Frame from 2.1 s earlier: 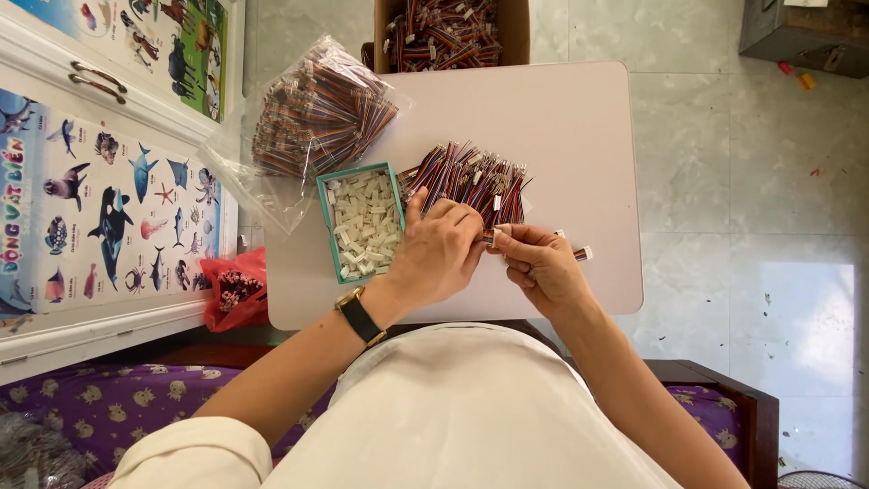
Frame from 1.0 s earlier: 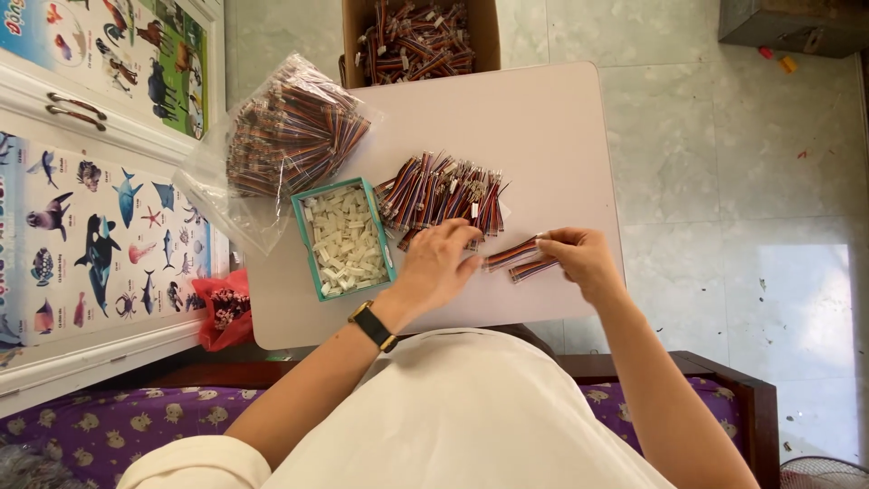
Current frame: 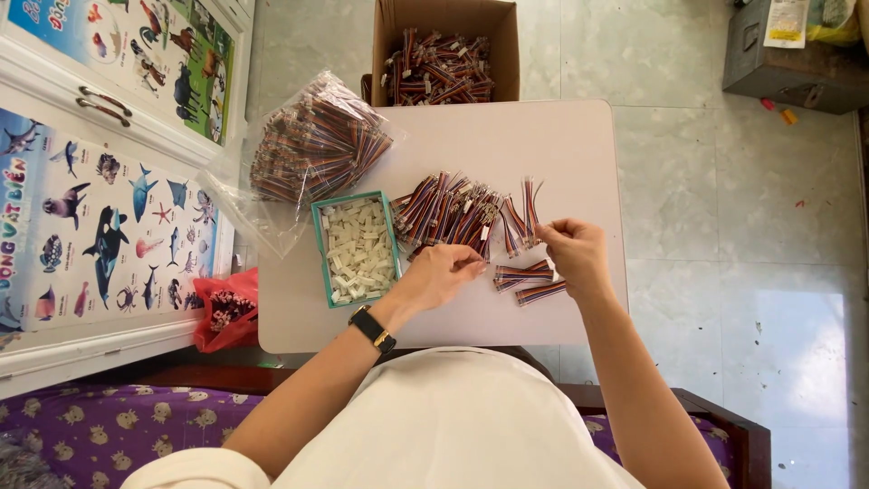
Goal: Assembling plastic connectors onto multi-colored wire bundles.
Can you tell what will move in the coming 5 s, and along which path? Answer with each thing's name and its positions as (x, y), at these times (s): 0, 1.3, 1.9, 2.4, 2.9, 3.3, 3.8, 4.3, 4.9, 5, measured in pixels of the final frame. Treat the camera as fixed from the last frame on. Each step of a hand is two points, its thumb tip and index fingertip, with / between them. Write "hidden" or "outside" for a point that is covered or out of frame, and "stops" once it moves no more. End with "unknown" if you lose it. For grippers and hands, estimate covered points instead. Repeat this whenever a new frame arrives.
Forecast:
multi-colored wire bundle: (531, 211) (459, 291) (432, 310) (427, 310) (435, 305) (436, 303) (441, 304) (451, 301) (482, 277) (481, 274)
white plastic connector: hidden hidden (476, 281) (484, 290) (493, 287) (493, 287) (495, 287) (491, 287) (490, 275) (488, 272)
left hand: (477, 265)/(482, 270) (484, 261)/(492, 265) (461, 296)/(470, 296) (466, 303)/(471, 305) (475, 302)/(477, 304) (477, 299)/(481, 304) (482, 303)/(483, 303) (482, 296)/(482, 297) (483, 284)/(479, 299) (478, 281)/(477, 296)
right hand: (539, 223)/(542, 230) (493, 238)/(490, 246) (487, 278)/(477, 255) (495, 289)/(484, 274) (507, 285)/(496, 270) (511, 288)/(502, 270) (508, 286)/(501, 271) (499, 291)/(498, 274) (492, 280)/(495, 266) (490, 279)/(491, 266)

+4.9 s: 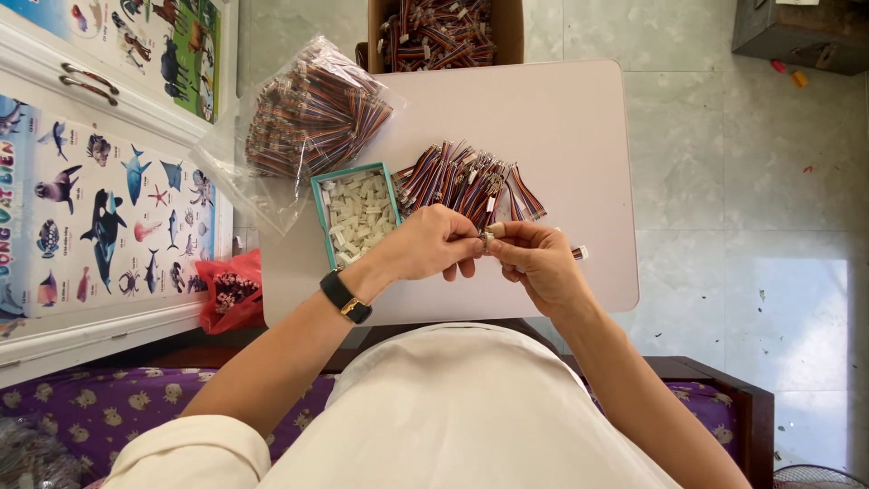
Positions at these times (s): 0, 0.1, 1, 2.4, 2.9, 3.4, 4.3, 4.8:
multi-colored wire bundle: (478, 240) (477, 238) (482, 232) (533, 291) stops
multi-colored wire bundle: hidden hidden hidden (539, 188) (504, 196) (473, 256) (466, 262) (447, 267)
white plastic connector: (487, 240) (485, 238) (490, 234) (560, 256) hidden hidden hidden hidden
left hand: (480, 249)/(476, 264) (474, 246)/(474, 261) (482, 238)/(479, 259) (484, 247)/(485, 244) (503, 217)/(510, 215) (492, 226)/(501, 227) (490, 229)/(498, 235) (478, 247)/(486, 243)
right hand: (489, 246)/(492, 232) (487, 245)/(488, 231) (492, 238)/(493, 225) (537, 211)/(547, 218) (514, 234)/(501, 235) (520, 216)/(500, 216) (495, 205)/(493, 213) (504, 239)/(490, 214)

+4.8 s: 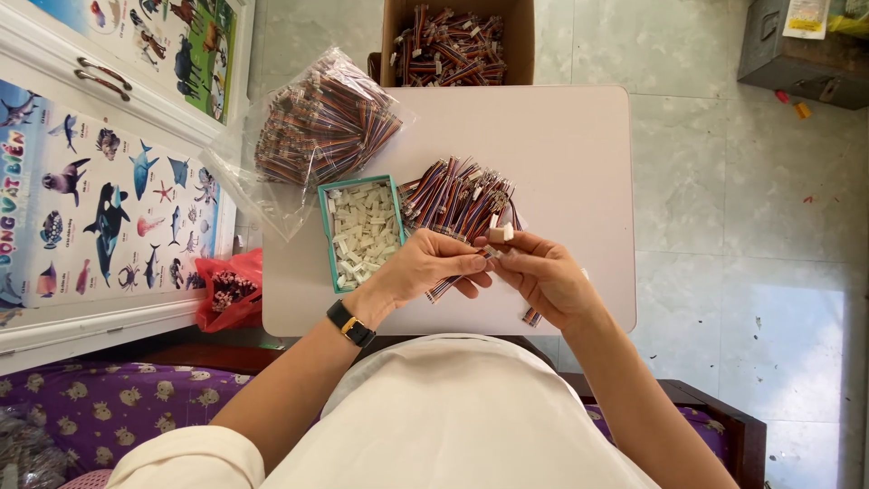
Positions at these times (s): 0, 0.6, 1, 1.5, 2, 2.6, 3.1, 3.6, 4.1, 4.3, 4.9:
multi-colored wire bundle: (449, 281) (444, 295) (448, 292) (447, 296) (438, 285) (437, 288) (435, 286) (435, 284) (459, 282) (486, 277) (480, 265)
left hand: (481, 263)/(489, 259) (477, 281)/(484, 280) (481, 275)/(488, 274) (486, 283)/(495, 285) (479, 281)/(481, 284) (481, 286)/(482, 286) (481, 285)/(485, 281) (482, 285)/(476, 283) (487, 286)/(488, 291) (488, 284)/(489, 291) (478, 267)/(483, 284)
right hand: (507, 256)/(495, 230) (491, 274)/(478, 253) (495, 265)/(486, 260) (503, 266)/(492, 252) (511, 269)/(503, 255) (510, 269)/(501, 259) (506, 271)/(501, 259) (500, 271)/(498, 259) (503, 278)/(500, 263) (506, 279)/(500, 267) (490, 263)/(492, 253)

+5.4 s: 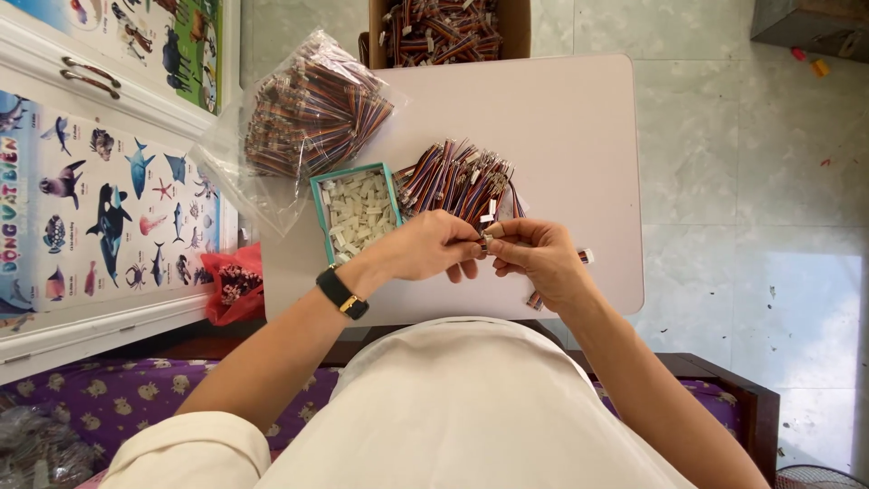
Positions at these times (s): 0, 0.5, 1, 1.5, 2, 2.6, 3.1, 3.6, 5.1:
multi-colored wire bundle: (478, 244) (510, 242) (523, 241) (523, 241) (523, 241) (523, 241) (523, 241) hidden hidden
multi-colored wire bundle: (516, 201) (516, 201) (536, 189) (527, 189) (527, 189) (526, 190) (500, 181) (472, 201) (466, 251)
white plastic connector: (486, 243) (535, 240) hidden hidden hidden hidden hidden hidden hidden
left hand: (483, 249)/(481, 269) (494, 255)/(496, 246) (470, 238)/(475, 238) (469, 239)/(471, 238) (466, 232)/(473, 237) (506, 210)/(501, 204) (502, 197)/(511, 198) (470, 175)/(480, 174) (490, 222)/(498, 226)
right hand: (491, 244)/(492, 233) (533, 243)/(537, 235) (532, 222)/(536, 223) (478, 208)/(486, 194) (588, 172)/(573, 178) (548, 198)/(557, 203) (513, 205)/(521, 210) (479, 233)/(479, 231) (486, 190)/(474, 196)

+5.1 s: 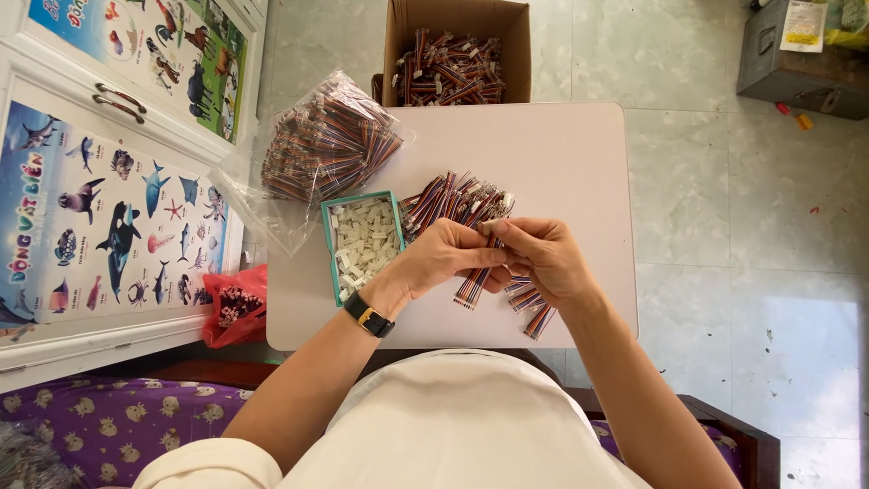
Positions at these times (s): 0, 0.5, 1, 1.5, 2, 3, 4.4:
multi-colored wire bundle: (475, 281) (453, 275) (461, 270) (442, 282) (440, 280) (484, 257) (486, 257)
left hand: (499, 255)/(506, 258) (478, 253)/(485, 259) (486, 271)/(490, 283) (488, 274)/(485, 282) (486, 272)/(485, 279) (486, 260)/(486, 273) (486, 262)/(488, 276)
right hand: (497, 224)/(485, 229) (510, 250)/(498, 227) (502, 264)/(495, 256) (513, 263)/(504, 249) (511, 263)/(503, 246) (497, 262)/(498, 250) (497, 259)/(498, 249)

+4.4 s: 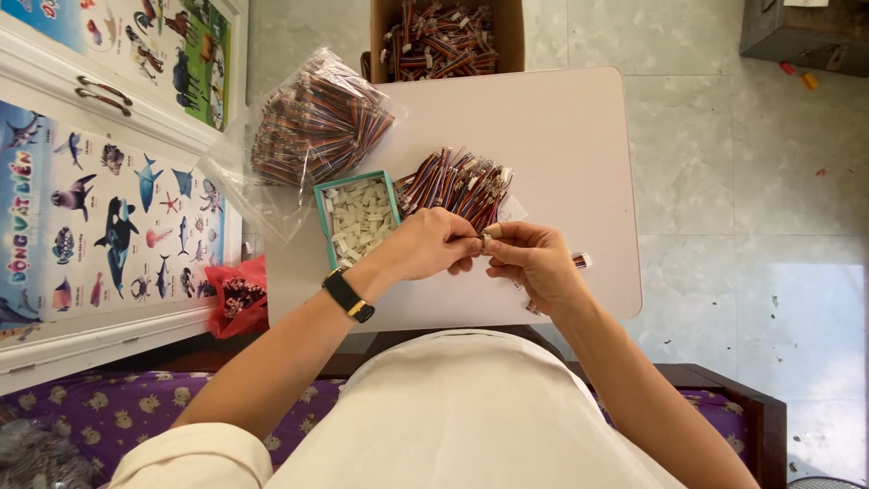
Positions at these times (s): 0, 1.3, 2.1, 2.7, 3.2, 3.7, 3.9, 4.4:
multi-colored wire bundle: (477, 242) (533, 253) hidden hidden hidden hidden hidden hidden
multi-colored wire bundle: hidden hidden (496, 226) (482, 239) (478, 270) (477, 274) (477, 275) (469, 275)
white plastic connector: (485, 240) (560, 241) hidden hidden hidden hidden hidden hidden
left hand: (476, 247)/(478, 261) (494, 246)/(477, 244) (493, 232)/(508, 230) (480, 210)/(496, 205) (503, 245)/(512, 246) (501, 246)/(509, 249) (501, 249)/(510, 252) (495, 250)/(503, 253)
right hand: (488, 243)/(489, 233) (561, 249)/(565, 243) (512, 239)/(499, 249) (484, 270)/(481, 280) (511, 215)/(501, 219) (510, 216)/(503, 229) (514, 216)/(507, 228) (524, 213)/(509, 233)

